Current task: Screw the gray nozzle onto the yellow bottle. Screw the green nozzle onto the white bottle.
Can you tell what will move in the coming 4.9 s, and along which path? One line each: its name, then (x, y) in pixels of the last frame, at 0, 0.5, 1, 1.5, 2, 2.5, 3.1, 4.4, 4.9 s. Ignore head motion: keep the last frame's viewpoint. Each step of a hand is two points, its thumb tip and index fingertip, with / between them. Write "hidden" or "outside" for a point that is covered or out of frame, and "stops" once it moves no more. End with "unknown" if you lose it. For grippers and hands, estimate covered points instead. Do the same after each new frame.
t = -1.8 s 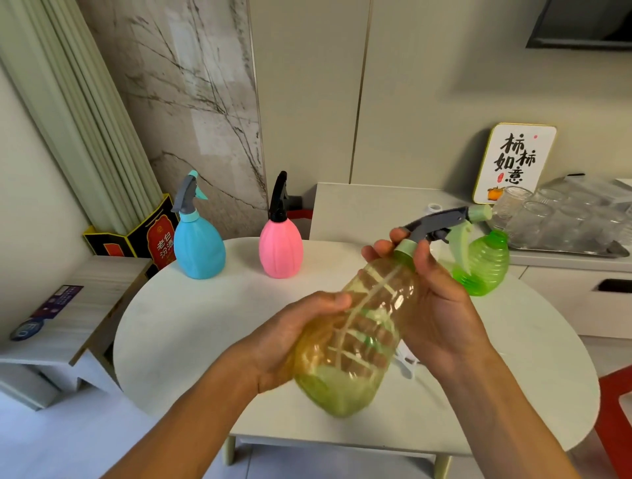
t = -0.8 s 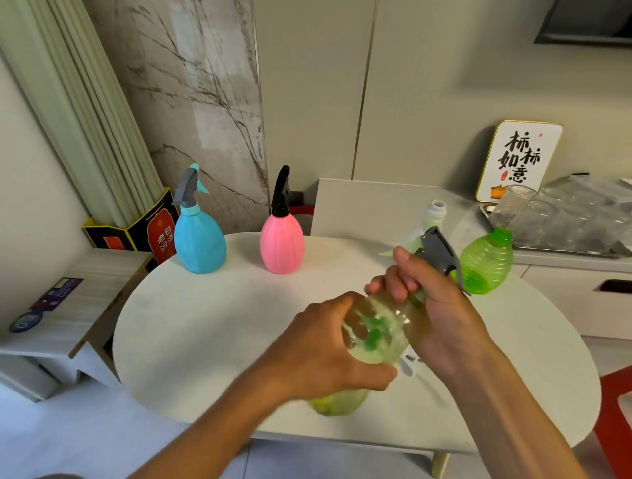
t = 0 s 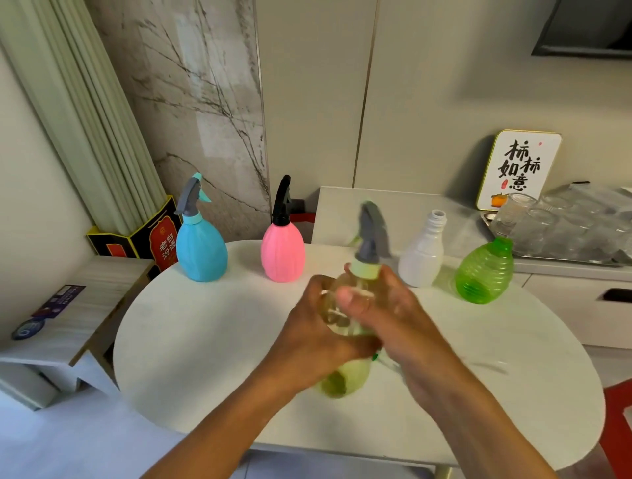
translucent yellow bottle: (351, 336) (358, 241) (347, 247) (355, 252) stops
gray spray nozzle: (371, 235) (382, 173) (362, 196) stops
white bottle: (423, 254) (423, 254) (423, 254) (423, 254) (423, 254) (419, 258) (346, 298) (312, 292) (328, 303)
green and clear spray nozzle: (364, 338) (364, 338) (364, 338) (364, 338) (364, 338) (364, 338) (364, 338) (527, 245) (432, 255)
left hand: (384, 348)/(354, 291) (336, 280)/(313, 243) (333, 279)/(313, 239) (344, 291)/(329, 251) (347, 297)/(335, 258) (350, 305)/(341, 259) (369, 338)/(344, 270) (320, 330)/(297, 273) (327, 337)/(311, 278)
right hand: (327, 296)/(340, 278) (343, 218)/(378, 202) (328, 242)/(374, 215) (416, 258)/(432, 252) (417, 240)/(475, 223) (404, 256)/(428, 249) (354, 326)/(356, 288) (506, 248)/(526, 239) (409, 277)/(446, 231)

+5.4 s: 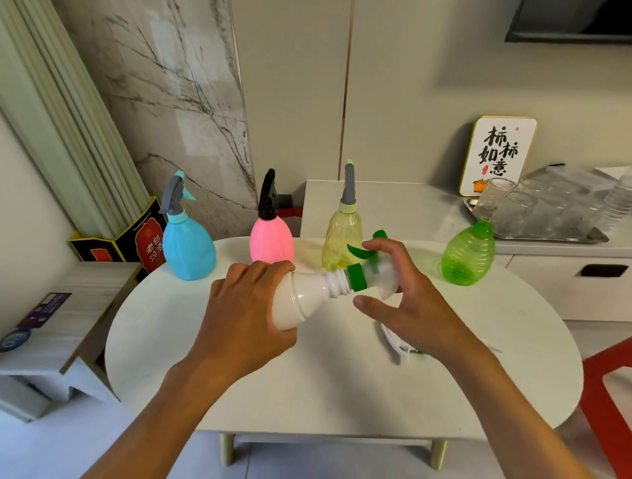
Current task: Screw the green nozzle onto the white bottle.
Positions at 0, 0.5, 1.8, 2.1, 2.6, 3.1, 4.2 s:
white bottle: (302, 296) (296, 303) (290, 308) (293, 311) (297, 313) (298, 314) (302, 316)
green and clear spray nozzle: (375, 267) (368, 269) (376, 301) (380, 306) (385, 320) (385, 324) (390, 327)
left hand: (296, 335)/(286, 270) (294, 341)/(290, 280) (285, 346)/(292, 275) (285, 350)/(295, 279) (289, 350)/(300, 280) (290, 347)/(299, 276) (294, 346)/(305, 276)
right hand: (355, 299)/(361, 244) (360, 291)/(352, 252) (349, 319)/(346, 291) (351, 323)/(350, 297) (356, 309)/(357, 284) (354, 314)/(358, 278) (355, 319)/(354, 277)

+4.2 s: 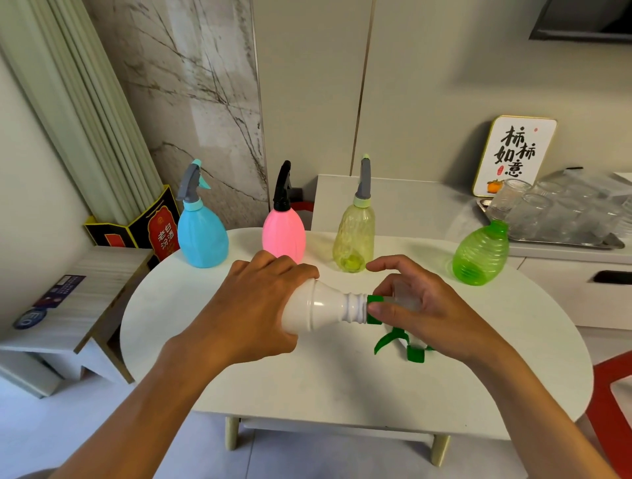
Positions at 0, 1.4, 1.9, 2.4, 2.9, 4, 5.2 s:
white bottle: (316, 306) (376, 341) (377, 334) (376, 360) (396, 354) (388, 340) (420, 229)
green and clear spray nozzle: (403, 321) (437, 210) (413, 233) (453, 251) (458, 246) (462, 253) (446, 162)
left hand: (306, 335)/(319, 267) (383, 343)/(402, 324) (409, 364)/(389, 304) (393, 392)/(398, 344) (415, 385)/(412, 334) (406, 378)/(394, 323) (363, 308)/(361, 278)
right hand: (369, 311)/(369, 270) (443, 240)/(399, 233) (395, 263)/(387, 262) (410, 278)/(430, 289) (408, 277)/(438, 287) (410, 255)/(436, 279) (413, 202)/(428, 201)

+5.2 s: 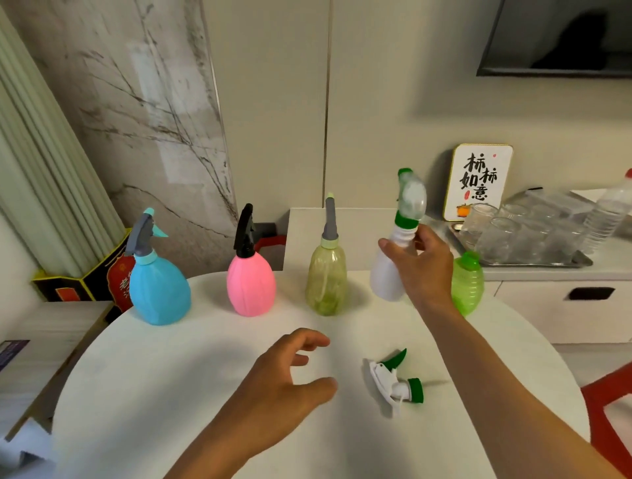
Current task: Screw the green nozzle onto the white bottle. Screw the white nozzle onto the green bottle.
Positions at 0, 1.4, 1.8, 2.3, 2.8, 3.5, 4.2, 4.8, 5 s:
white bottle: (391, 268) (397, 286) stops
green and clear spray nozzle: (410, 198) (406, 222) stops
ribbed green bottle: (466, 283) (466, 283) (459, 283) (468, 315) (309, 386) (293, 370) (337, 388) (316, 377) (317, 384)
white spray nozzle with green trigger: (393, 382) (393, 382) (393, 382) (393, 382) (394, 382) (495, 258) (406, 283) (394, 316) (396, 317)
left hand: (333, 371)/(329, 335) (342, 366)/(341, 337) (347, 371)/(346, 338) (383, 389)/(348, 303) (341, 411)/(308, 308) (305, 402)/(283, 313) (337, 415)/(321, 320) (290, 416)/(303, 327) (300, 416)/(310, 326)
right hand: (381, 241)/(397, 238) (439, 283)/(498, 257) (431, 290)/(469, 265) (426, 304)/(463, 241) (405, 376)/(395, 366) (478, 269)/(470, 260) (390, 315)/(379, 301) (376, 358)/(371, 329) (378, 360)/(373, 328)

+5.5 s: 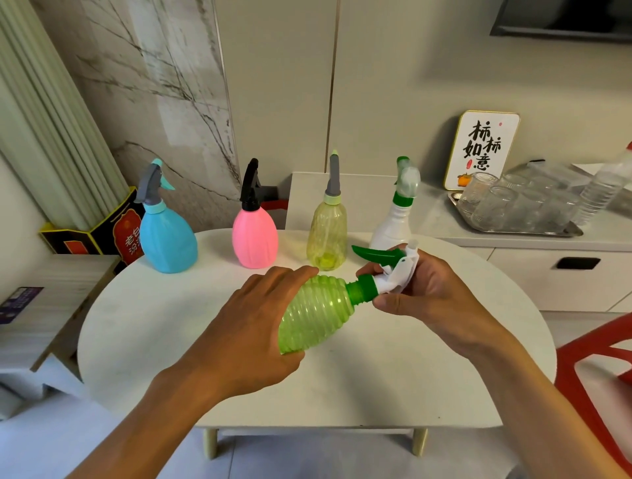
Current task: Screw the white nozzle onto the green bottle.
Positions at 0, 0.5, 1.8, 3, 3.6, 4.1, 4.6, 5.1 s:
ribbed green bottle: (314, 312) (316, 308) (323, 299) (332, 297) (333, 296) (349, 298) (356, 294) (383, 318)
white spray nozzle with green trigger: (393, 270) (385, 264) (384, 250) (392, 248) (394, 246) (408, 223) (406, 214) (448, 232)
left hand: (308, 351)/(318, 268) (308, 345)/(314, 265) (313, 338)/(315, 261) (322, 335)/(321, 258) (324, 334)/(322, 257) (370, 355)/(344, 260) (384, 344)/(354, 261) (396, 375)/(381, 282)
right hand: (376, 303)/(370, 267) (363, 298)/(361, 250) (357, 269)/(368, 235) (361, 263)/(387, 220) (364, 266)/(395, 216) (394, 248)/(375, 236) (386, 239)/(379, 234) (427, 239)/(428, 275)

